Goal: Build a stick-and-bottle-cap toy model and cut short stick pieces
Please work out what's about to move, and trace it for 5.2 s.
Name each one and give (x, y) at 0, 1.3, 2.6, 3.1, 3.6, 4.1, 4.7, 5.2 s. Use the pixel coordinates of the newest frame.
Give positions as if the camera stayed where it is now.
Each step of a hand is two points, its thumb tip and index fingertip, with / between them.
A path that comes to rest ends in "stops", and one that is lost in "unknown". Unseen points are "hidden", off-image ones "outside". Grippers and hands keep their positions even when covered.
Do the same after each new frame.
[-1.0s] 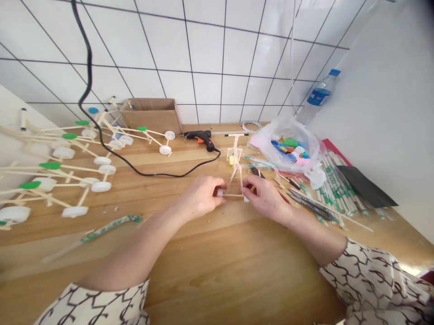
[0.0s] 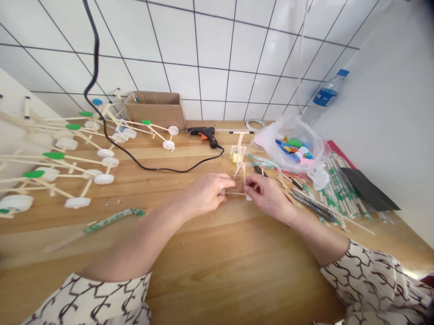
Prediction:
right hand: (246, 188)/(246, 191) (247, 186)/(244, 190) (246, 188)/(243, 191) (247, 189)/(244, 192) (244, 198)/(244, 192) stops

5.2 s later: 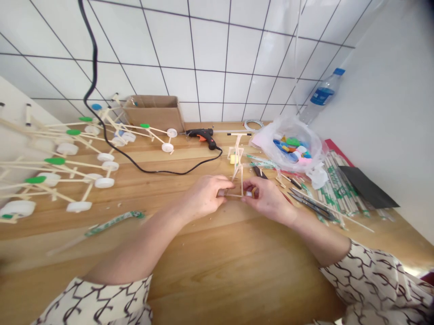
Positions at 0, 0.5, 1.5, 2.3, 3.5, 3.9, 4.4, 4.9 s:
right hand: (244, 198)/(242, 192) (245, 198)/(242, 192) (246, 197)/(245, 193) (246, 196)/(244, 192) (246, 196)/(245, 193) (253, 193)/(248, 187) (253, 197)/(245, 187) (254, 197)/(240, 186)

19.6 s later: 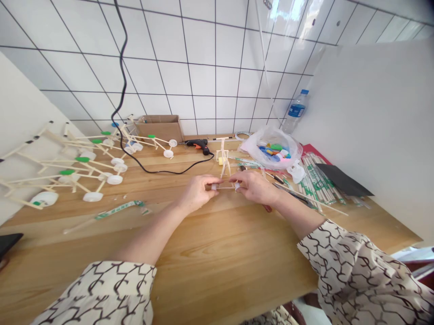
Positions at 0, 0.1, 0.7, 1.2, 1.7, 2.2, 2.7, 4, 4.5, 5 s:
left hand: (219, 192)/(226, 184) (219, 192)/(226, 184) (218, 192)/(226, 183) (219, 190)/(224, 180) (207, 176)/(213, 170) (197, 169)/(201, 165) (187, 159)/(187, 166) (186, 165)/(195, 160) (205, 174)/(207, 176) (207, 173)/(205, 184)
right hand: (239, 188)/(228, 183) (239, 189)/(228, 184) (239, 189)/(228, 183) (240, 185)/(232, 178) (253, 170)/(246, 167) (266, 162)/(264, 159) (279, 155)/(280, 155) (273, 156)/(275, 159) (248, 174)/(254, 181) (255, 173)/(252, 175)

